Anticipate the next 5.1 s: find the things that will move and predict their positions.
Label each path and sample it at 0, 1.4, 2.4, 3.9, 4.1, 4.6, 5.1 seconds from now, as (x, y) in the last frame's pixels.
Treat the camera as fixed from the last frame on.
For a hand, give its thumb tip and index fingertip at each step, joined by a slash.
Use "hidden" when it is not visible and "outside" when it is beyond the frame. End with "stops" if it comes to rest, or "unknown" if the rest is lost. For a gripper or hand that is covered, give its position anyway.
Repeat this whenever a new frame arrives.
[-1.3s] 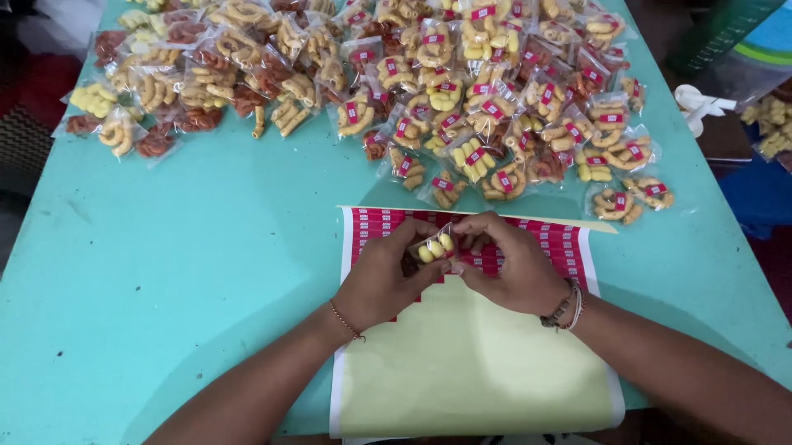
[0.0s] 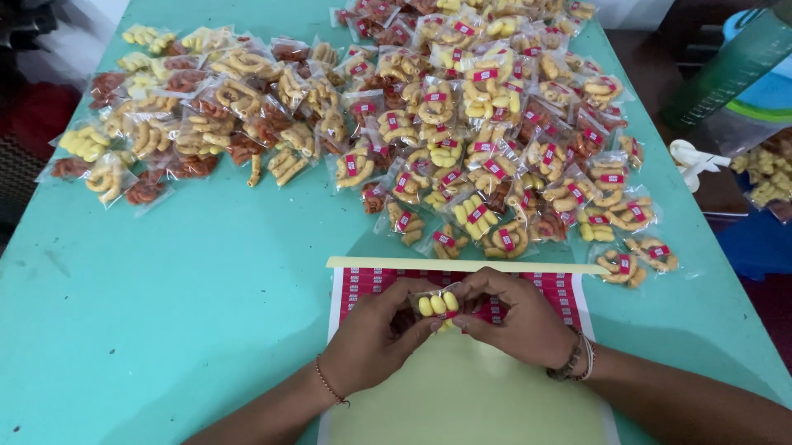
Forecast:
clear packet of yellow puffs: (439, 308) (439, 313) (439, 316) (448, 346) (497, 284) (577, 162) (573, 171)
small red label sticker: (448, 315) (442, 319) hidden (446, 353) (496, 296) (578, 159) (578, 169)
left hand: (438, 323)/(436, 296) (435, 324)/(438, 298) (437, 333)/(440, 309) (410, 340)/(441, 311) (404, 361)/(439, 337) (421, 355)/(432, 321) (419, 340)/(413, 303)
right hand: (455, 320)/(453, 295) (453, 321)/(448, 298) (452, 328)/(450, 307) (466, 357)/(460, 334) (516, 293)/(523, 273) (593, 160)/(599, 162) (469, 341)/(470, 327)

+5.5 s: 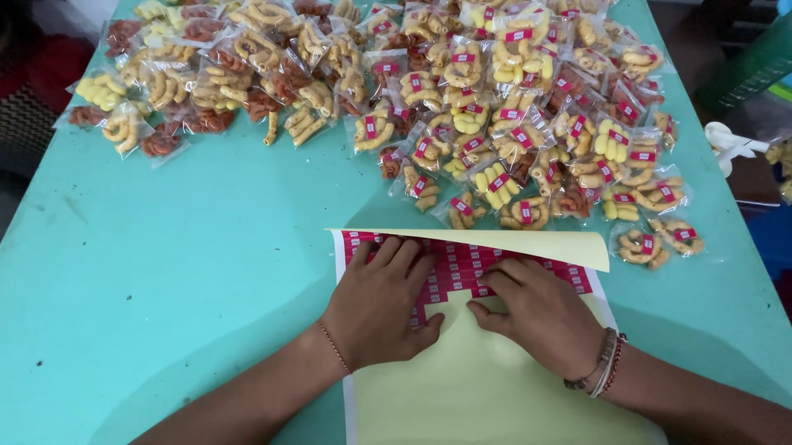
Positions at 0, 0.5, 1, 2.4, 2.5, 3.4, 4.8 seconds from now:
left hand: (444, 317)/(429, 264) (445, 323)/(437, 255) (446, 326)/(437, 256) (431, 284)/(419, 244) stops
right hand: (472, 308)/(488, 287) (473, 297)/(490, 295) (472, 296)/(491, 298) (474, 296)/(493, 297) (474, 295)/(494, 298) (472, 298)/(487, 292) (479, 291)/(490, 302)

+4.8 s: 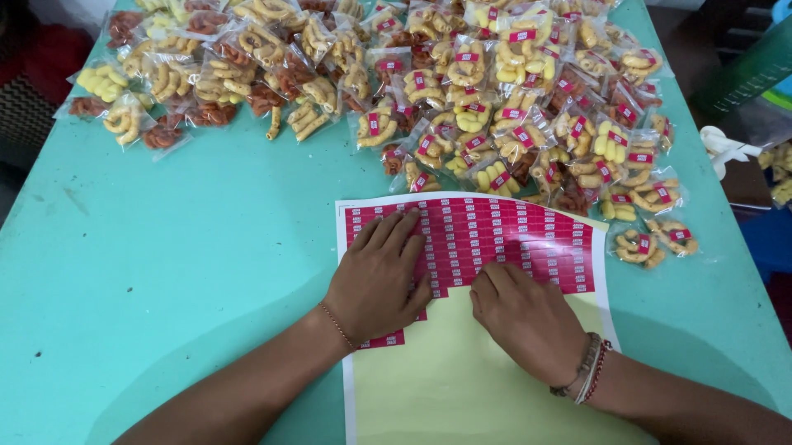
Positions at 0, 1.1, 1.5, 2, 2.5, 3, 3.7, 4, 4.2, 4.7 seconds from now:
small red label sticker: hidden hidden hidden hidden hidden hidden (474, 283) (481, 282) (484, 280) (499, 279)
left hand: (432, 277)/(423, 239) (431, 280)/(421, 241) (434, 280)/(422, 242) (434, 278)/(421, 242) (429, 283)/(420, 241) (434, 280)/(421, 239) (430, 282)/(420, 239) (429, 282)/(421, 240) (429, 283)/(421, 239) (409, 268)/(418, 233)
right hand: (479, 287)/(490, 298) (482, 286)/(493, 299) (477, 298)/(486, 291) (476, 290)/(486, 291) (486, 288)/(490, 293) (475, 297)/(484, 296) (483, 302)/(489, 303) (484, 286)/(491, 292) (486, 284)/(489, 291) (508, 268)/(504, 280)

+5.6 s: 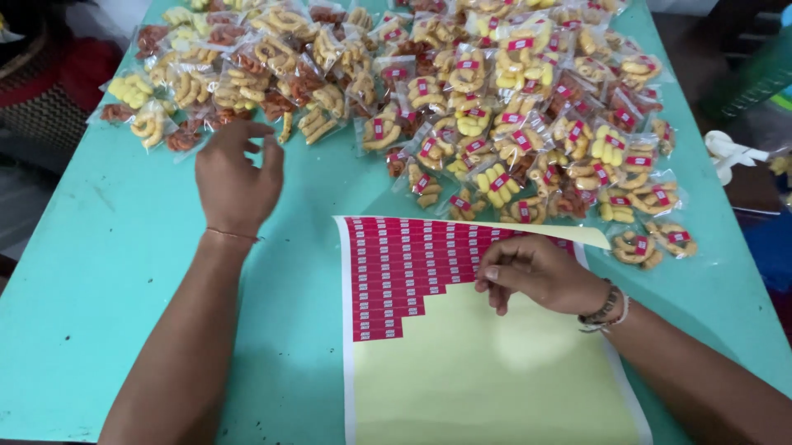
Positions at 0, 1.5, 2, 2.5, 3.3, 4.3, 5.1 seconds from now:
clear packet of tan snack sticks: (318, 124) (381, 135) (470, 307) (458, 282) (457, 280) (454, 275) (454, 274)
small red label sticker: (486, 282) (468, 288) (494, 256) (479, 276) (464, 289) stops
left hand: (265, 141)/(270, 135) (362, 139)/(371, 136) (458, 305)/(447, 301) (442, 291)/(440, 265) (451, 293)/(441, 267) stops
right hand: (487, 273)/(476, 280) (475, 291)/(463, 276) (500, 256)/(491, 244) (489, 274)/(475, 266) (479, 288)/(475, 282) (472, 289)/(472, 272) (474, 289)/(472, 268)

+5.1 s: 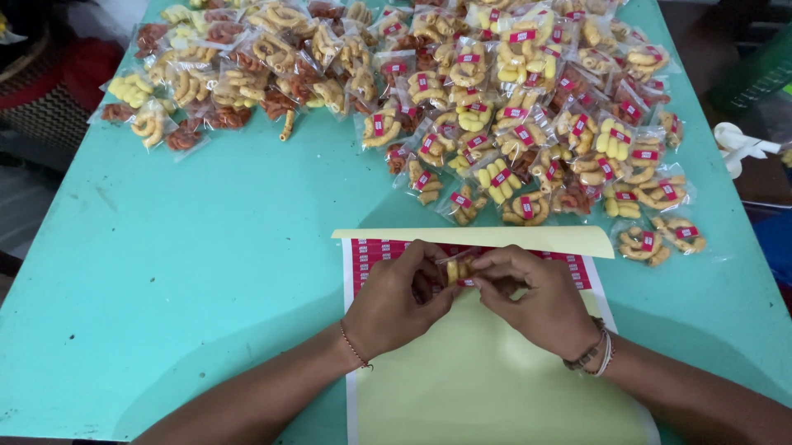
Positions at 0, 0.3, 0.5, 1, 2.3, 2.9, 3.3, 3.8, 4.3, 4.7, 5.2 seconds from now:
left hand: (454, 294)/(444, 264) (451, 292)/(445, 263) (451, 292)/(444, 263) (448, 290)/(443, 261) (452, 291)/(440, 267) (456, 293)/(448, 270) (459, 293)/(461, 259) (455, 287)/(459, 255) (456, 289)/(454, 250) stops
right hand: (478, 284)/(476, 263) (481, 283)/(476, 265) (480, 284)/(477, 265) (478, 287)/(475, 268) (474, 292)/(474, 271) (471, 294)/(473, 265) (466, 293)/(471, 266) (464, 289)/(473, 268) (467, 287)/(464, 276) (466, 287)/(465, 276) (470, 280)/(474, 274)

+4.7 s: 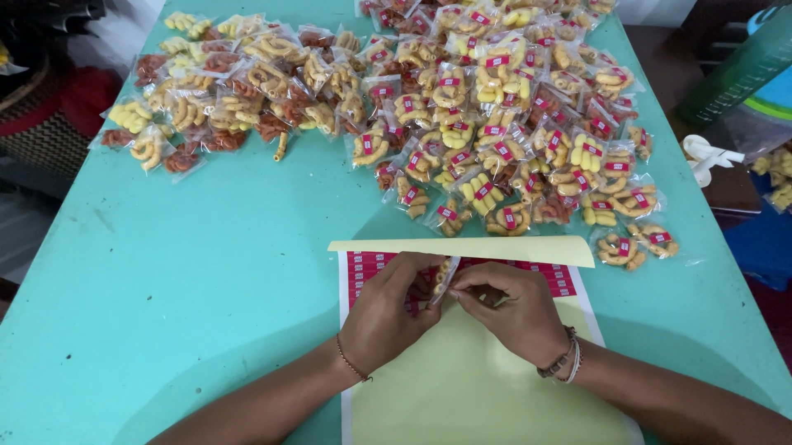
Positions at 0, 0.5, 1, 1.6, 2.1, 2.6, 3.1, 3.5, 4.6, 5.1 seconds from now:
clear packet of tan snack sticks: (443, 279) (442, 274) (435, 262) (450, 274) (450, 273) (454, 273) (454, 275) (449, 276) (454, 288) (449, 291)
small red label sticker: hidden (451, 285) (449, 298) (447, 287) (447, 288) hidden hidden hidden (451, 297) (451, 303)
left hand: (436, 299)/(440, 262) (440, 294)/(438, 259) (426, 280)/(428, 252) (435, 291)/(448, 255) (436, 291)/(450, 258) (439, 295)/(448, 266) (450, 305)/(452, 269) (440, 298)/(450, 270) (447, 298)/(454, 276) (455, 306)/(448, 284)
right hand: (453, 297)/(451, 286) (456, 289)/(460, 284) (456, 306)/(460, 303) (458, 293)/(458, 287) (458, 292)/(456, 286) (457, 291)/(455, 288) (455, 296)/(456, 288) (452, 297)/(452, 287) (462, 295)/(462, 282) (459, 303)/(471, 295)

